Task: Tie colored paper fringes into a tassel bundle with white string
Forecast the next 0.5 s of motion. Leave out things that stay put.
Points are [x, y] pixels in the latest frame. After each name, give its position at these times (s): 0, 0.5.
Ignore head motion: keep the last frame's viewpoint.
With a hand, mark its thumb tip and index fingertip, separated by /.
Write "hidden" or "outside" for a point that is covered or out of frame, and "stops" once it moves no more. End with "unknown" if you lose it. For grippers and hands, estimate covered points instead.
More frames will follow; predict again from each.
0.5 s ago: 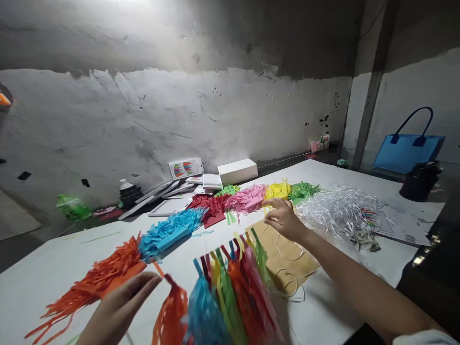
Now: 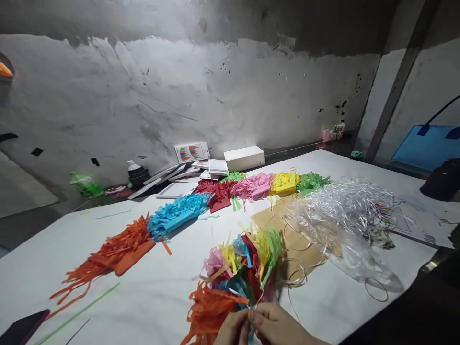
white string: [252, 311] [280, 299]
right hand: [247, 316]/[249, 337] [262, 329]/outside

